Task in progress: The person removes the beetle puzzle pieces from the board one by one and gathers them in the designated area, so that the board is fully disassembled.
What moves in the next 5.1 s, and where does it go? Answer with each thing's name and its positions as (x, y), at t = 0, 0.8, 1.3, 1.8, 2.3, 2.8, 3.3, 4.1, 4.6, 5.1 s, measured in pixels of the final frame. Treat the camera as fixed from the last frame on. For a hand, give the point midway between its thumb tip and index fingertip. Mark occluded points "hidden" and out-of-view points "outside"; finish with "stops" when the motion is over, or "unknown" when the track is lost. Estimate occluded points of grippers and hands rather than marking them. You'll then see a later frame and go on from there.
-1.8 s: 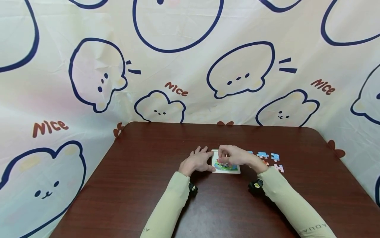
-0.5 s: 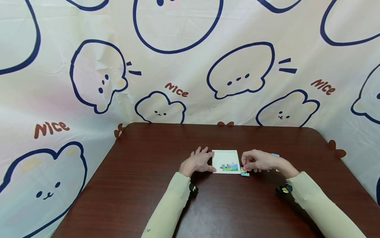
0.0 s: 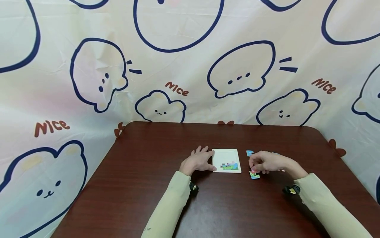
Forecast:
right hand: (249, 169) (249, 169) (238, 164) (229, 162) (224, 163) stops

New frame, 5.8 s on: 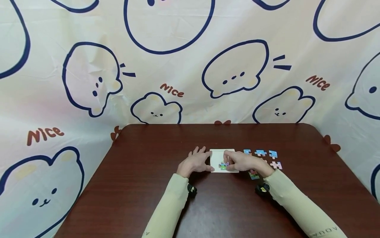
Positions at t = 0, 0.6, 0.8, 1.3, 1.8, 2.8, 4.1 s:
green edge puzzle piece: (223, 166) (223, 166) (224, 166) (226, 164) (240, 161) (264, 174) (265, 175)
right hand: (222, 166) (223, 166) (223, 166) (224, 163) (240, 161) (262, 171) (246, 162)

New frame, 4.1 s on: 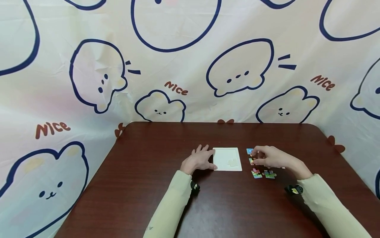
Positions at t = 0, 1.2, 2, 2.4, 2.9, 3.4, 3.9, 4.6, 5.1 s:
blue and green corner puzzle piece: hidden (236, 163) (235, 159) (242, 154) (259, 152) (274, 156) (285, 170) (286, 179) (286, 179)
right hand: (249, 161) (227, 162) (231, 160) (238, 157) (253, 154) (268, 158) (280, 171) (279, 180) (279, 178)

